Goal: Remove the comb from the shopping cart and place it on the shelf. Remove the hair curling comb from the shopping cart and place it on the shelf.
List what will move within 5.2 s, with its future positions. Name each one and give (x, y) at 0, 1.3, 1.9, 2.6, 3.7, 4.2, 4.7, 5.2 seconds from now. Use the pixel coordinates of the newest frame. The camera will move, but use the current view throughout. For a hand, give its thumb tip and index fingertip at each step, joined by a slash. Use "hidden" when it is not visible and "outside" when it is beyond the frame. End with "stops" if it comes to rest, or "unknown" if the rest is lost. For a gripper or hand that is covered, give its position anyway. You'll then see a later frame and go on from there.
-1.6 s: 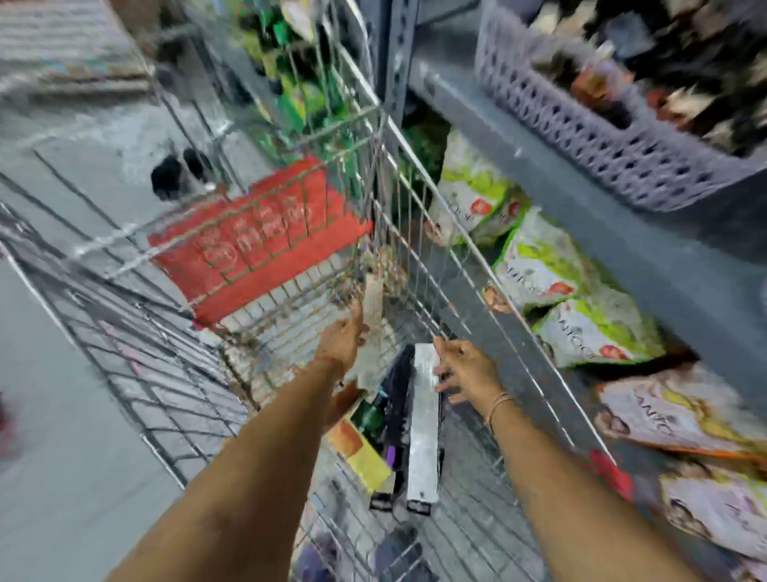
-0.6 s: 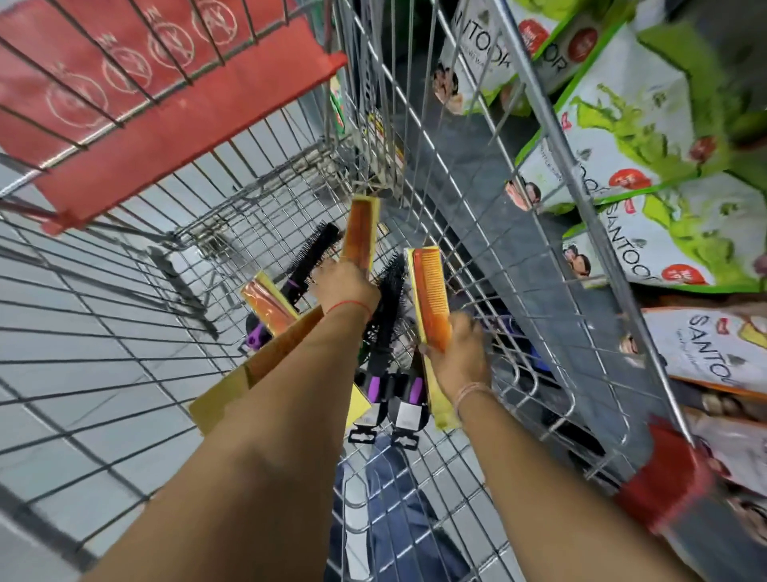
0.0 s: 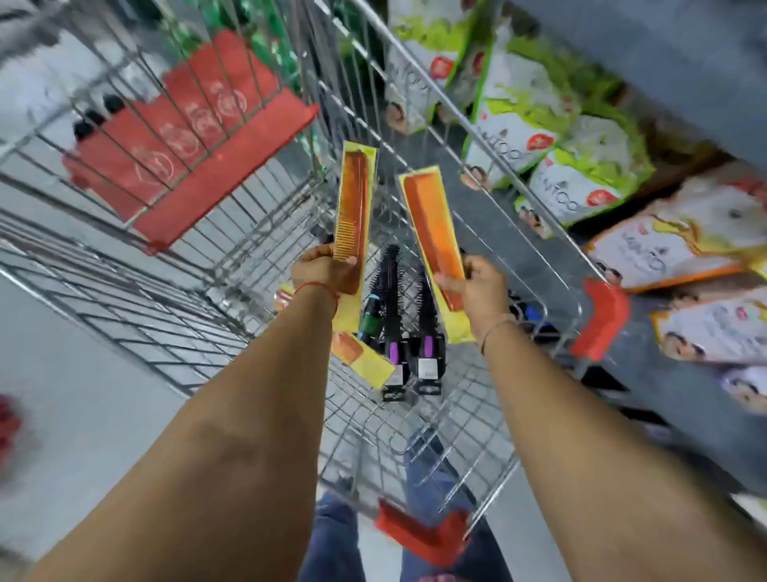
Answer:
brown comb in yellow sleeve: (352, 234) outside outside stops
orange comb in yellow sleeve: (436, 250) outside outside stops
black and purple round brush: (392, 324) (392, 324) (392, 324) (392, 324) (388, 315) (388, 314) (367, 205) hidden
black and purple round brush: (428, 330) (428, 330) (428, 330) (428, 330) (427, 296) (428, 298) (458, 238) hidden
left hand: (346, 262)/(336, 249) outside unknown
right hand: (426, 278)/(438, 268) outside unknown

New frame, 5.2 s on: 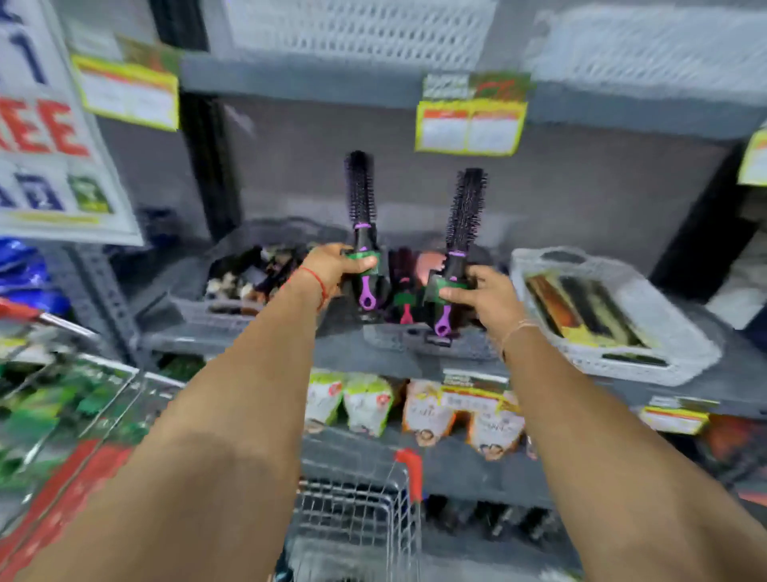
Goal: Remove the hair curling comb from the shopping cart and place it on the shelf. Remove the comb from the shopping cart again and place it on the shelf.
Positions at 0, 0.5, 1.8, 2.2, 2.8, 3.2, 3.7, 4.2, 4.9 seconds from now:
black and purple round brush: (363, 230) (409, 284) hidden hidden hidden hidden hidden (423, 284) (423, 284)
black and purple round brush: (457, 254) (466, 295) hidden hidden hidden hidden hidden (470, 301) (470, 301)
brown comb in yellow sleeve: outside outside outside (188, 565) outside (237, 519) (432, 296) (585, 289) (577, 311)
orange comb in yellow sleeve: outside outside outside outside (284, 544) (287, 504) (508, 305) (668, 300) (626, 314)
left hand: (377, 267)/(375, 262) (401, 279)/(386, 292) outside (195, 567)/(191, 565) outside (255, 537)/(248, 529) (426, 282)/(424, 271) (585, 280)/(570, 272) (447, 257)/(463, 269)
right hand: (437, 301)/(440, 285) (467, 300)/(479, 312) (282, 557)/(287, 555) (259, 559)/(267, 560) (287, 569)/(290, 563) (293, 542)/(296, 524) (500, 322)/(517, 310) (659, 299)/(661, 291) (510, 240)/(513, 269)

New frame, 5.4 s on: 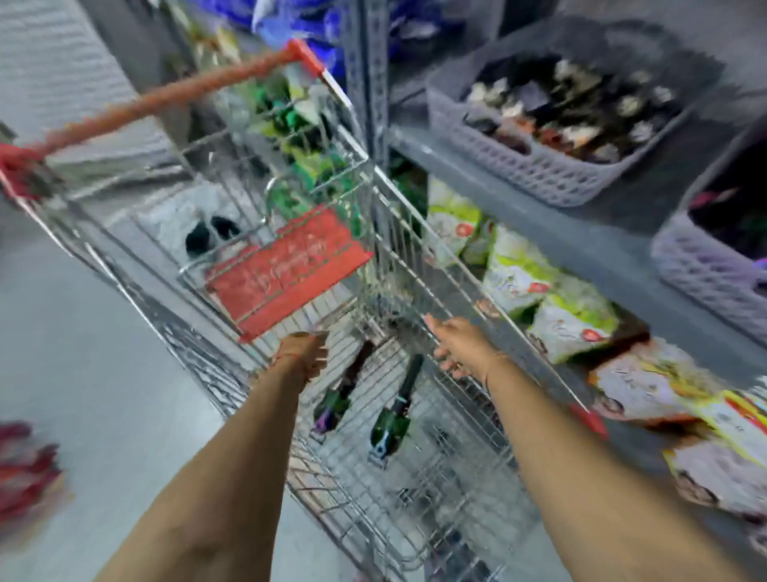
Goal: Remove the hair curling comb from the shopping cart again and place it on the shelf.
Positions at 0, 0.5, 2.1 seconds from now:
black and purple round brush: (343, 390) (344, 392) outside
black and teal round brush: (398, 408) (400, 399) outside
left hand: (326, 333)/(326, 345) (339, 395)/(325, 382) outside
right hand: (424, 316)/(436, 338) (377, 413)/(410, 404) outside

